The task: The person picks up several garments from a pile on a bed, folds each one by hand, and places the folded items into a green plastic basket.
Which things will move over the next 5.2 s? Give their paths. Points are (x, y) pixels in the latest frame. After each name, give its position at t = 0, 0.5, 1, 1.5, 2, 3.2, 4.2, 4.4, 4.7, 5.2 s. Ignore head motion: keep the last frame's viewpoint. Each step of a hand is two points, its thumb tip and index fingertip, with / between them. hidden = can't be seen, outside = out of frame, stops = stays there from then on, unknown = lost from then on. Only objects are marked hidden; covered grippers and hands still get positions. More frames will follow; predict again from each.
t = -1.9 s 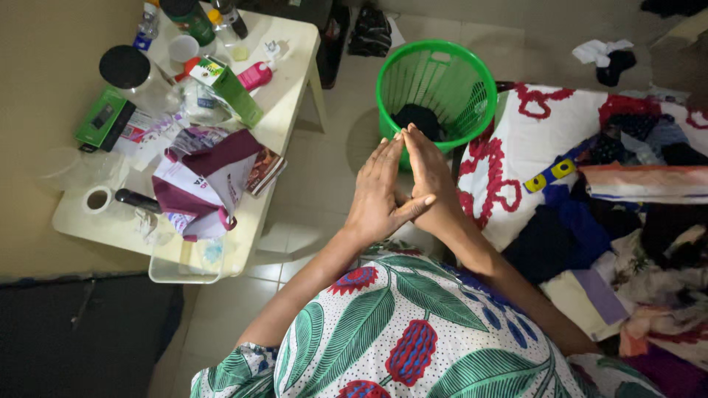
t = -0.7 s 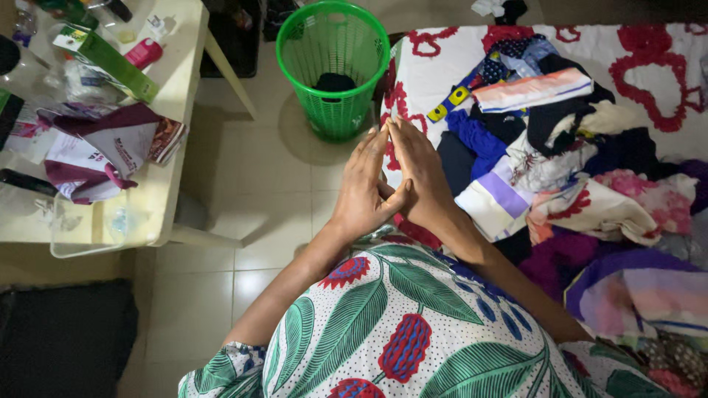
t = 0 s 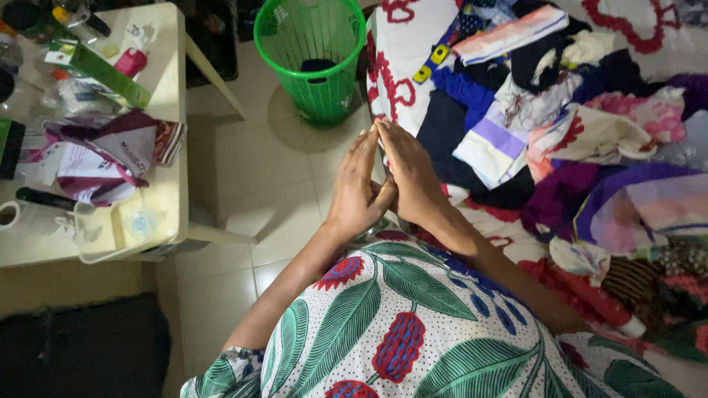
white buttoned top with colourful print: (580, 259) (580, 259) (580, 259) (580, 259) (580, 259) (580, 259) (558, 201) (535, 190) (546, 177) (527, 182)
magenta garment: (556, 199) (556, 199) (556, 199) (556, 199) (556, 199) (556, 199) (567, 151) (577, 143) (588, 142) (572, 165)
left hand: (390, 180)/(374, 128) (412, 221)/(402, 176) (476, 207)/(468, 165) (535, 190)/(526, 152) (555, 181)/(548, 153) (540, 179)/(537, 155) (545, 191)/(540, 160) (549, 192)/(543, 148) (559, 183)/(558, 144) (549, 169)/(556, 144)
right hand: (381, 174)/(381, 122) (405, 221)/(411, 171) (466, 203)/(480, 159) (514, 188)/(533, 150) (523, 187)/(539, 167) (528, 213)/(532, 196) (564, 186)/(569, 186) (573, 173)/(583, 173) (604, 157)/(603, 143) (566, 177)/(565, 145)

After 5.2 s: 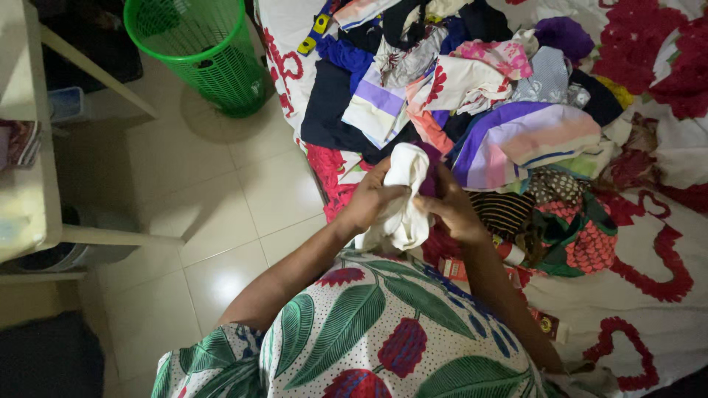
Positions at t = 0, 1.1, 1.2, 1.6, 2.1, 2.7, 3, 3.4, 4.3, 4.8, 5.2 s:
white buttoned top with colourful print: (403, 197) (371, 213) (360, 213) (336, 209) (295, 207) (214, 230) (203, 241) (196, 225) (167, 210) (150, 266) (163, 253)
magenta garment: (434, 182) (452, 171) (457, 172) (376, 234) stops
left hand: (405, 191)/(412, 161) (358, 216)/(359, 199) (353, 217)/(354, 202) (335, 212)/(336, 202) (276, 207)/(288, 207) (152, 217)/(160, 228) (98, 219)/(124, 232) (76, 224)/(108, 225) (132, 235)/(136, 223) (135, 241)/(146, 231) (134, 278)/(91, 241)
right hand: (419, 202)/(421, 162) (446, 168)/(456, 156) (460, 157)/(471, 148) (356, 230)/(359, 191) (301, 214)/(297, 192) (253, 200)/(239, 186) (250, 187)/(243, 177) (247, 160)/(226, 160) (184, 150)/(158, 154) (128, 304)/(83, 237) (176, 240)/(161, 213)

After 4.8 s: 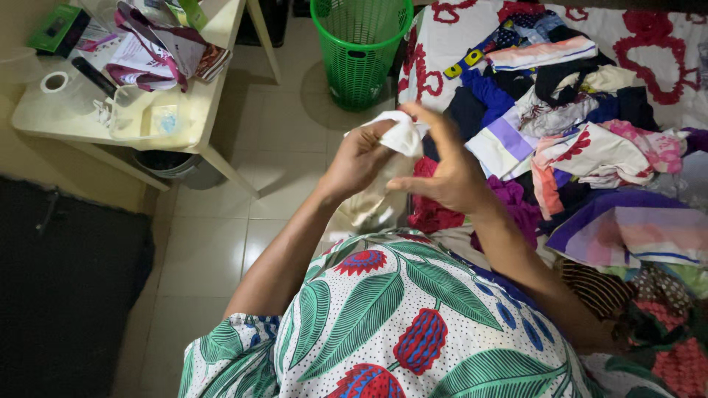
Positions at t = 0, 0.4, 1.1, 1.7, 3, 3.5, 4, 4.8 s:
white buttoned top with colourful print: (382, 171) (397, 164) (418, 149) (396, 150) (358, 153) (366, 151) (393, 173) (381, 148)
left hand: (400, 143)/(412, 138) (405, 166)/(395, 126) (321, 125)/(319, 122) (325, 93)/(320, 106) (303, 79)/(300, 91) (294, 89)/(292, 98) (296, 159)/(292, 147) (306, 78)/(312, 92)
right hand: (399, 183)/(418, 115) (412, 157)/(414, 131) (489, 122)/(505, 99) (493, 135)/(505, 130) (441, 173)/(445, 161) (494, 121)/(493, 121) (508, 111)/(509, 114) (471, 81)/(474, 82)

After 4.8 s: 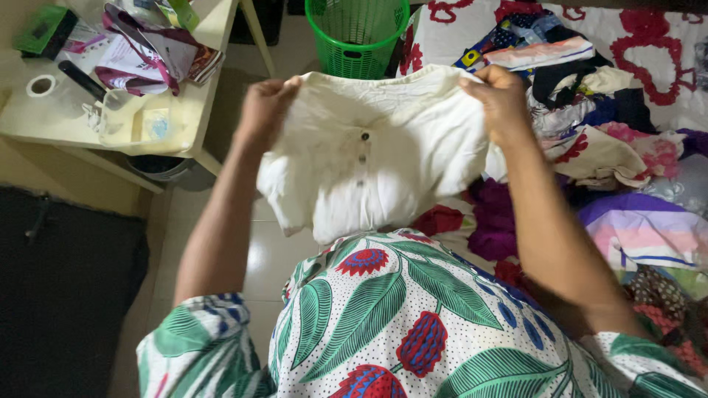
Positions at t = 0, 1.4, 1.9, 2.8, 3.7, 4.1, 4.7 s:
white buttoned top with colourful print: (374, 149) (375, 174) (400, 153) (384, 146) (377, 173) (387, 157) (375, 182)
left hand: (298, 80)/(303, 94) (383, 146)/(397, 116) (391, 151)/(387, 127) (373, 126)/(382, 113) (358, 141)/(359, 119) (386, 179)/(390, 157) (383, 162)/(389, 150)
right hand: (463, 83)/(466, 83) (404, 137)/(417, 133) (423, 107)/(420, 86) (413, 159)/(404, 116) (416, 167)/(401, 147) (423, 131)/(407, 120) (380, 211)/(367, 138)

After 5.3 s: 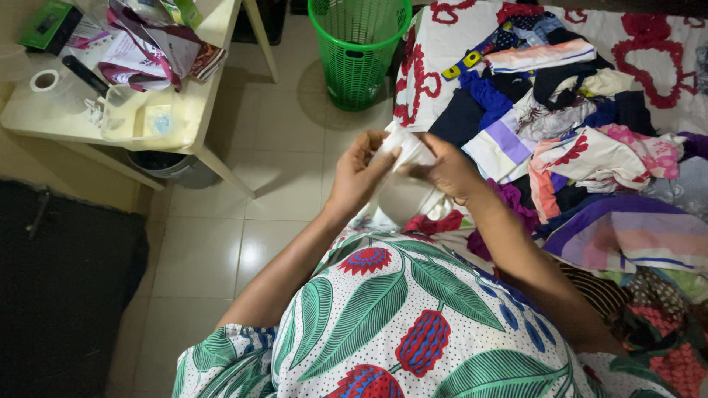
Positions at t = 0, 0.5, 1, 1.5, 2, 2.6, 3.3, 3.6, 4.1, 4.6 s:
white buttoned top with colourful print: (404, 177) (427, 190) (411, 184) (392, 167) (385, 164) (377, 184) (407, 166) (407, 171) (402, 173) (394, 142)
left hand: (396, 144)/(398, 144) (402, 213)/(427, 141) (401, 186)/(396, 152) (380, 149)/(381, 141) (373, 142)/(380, 143) (382, 158)/(387, 165) (393, 179)/(386, 154) (397, 178)/(387, 136) (396, 165)/(395, 137) (381, 140)/(369, 126)
right hand: (403, 170)/(400, 141) (436, 144)/(411, 148) (469, 124)/(399, 145) (406, 183)/(408, 144) (395, 181)/(443, 114) (392, 199)/(391, 140) (444, 145)/(414, 142) (444, 144)/(408, 144) (449, 141)/(402, 145) (382, 211)/(378, 201)

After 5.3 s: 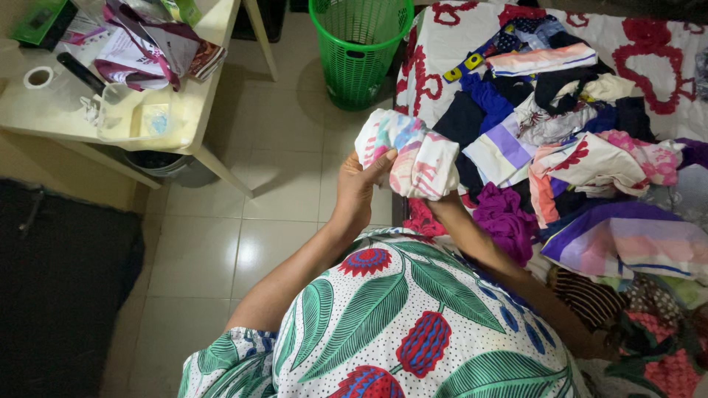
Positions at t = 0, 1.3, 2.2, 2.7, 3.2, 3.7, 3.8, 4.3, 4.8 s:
white buttoned top with colourful print: (407, 155) (401, 166) (411, 135) (412, 104) (422, 65) (413, 14) (405, 9) outside outside
left hand: (390, 154)/(388, 151) (397, 159)/(389, 140) (394, 117)/(392, 114) (389, 85)/(399, 83) (390, 41)/(404, 40) outside outside outside outside
right hand: (417, 177)/(420, 165) (410, 180)/(405, 136) (409, 152)/(417, 118) (419, 115)/(417, 93) (433, 58)/(428, 51) (420, 7)/(412, 5) (409, 3)/(404, 2) outside outside

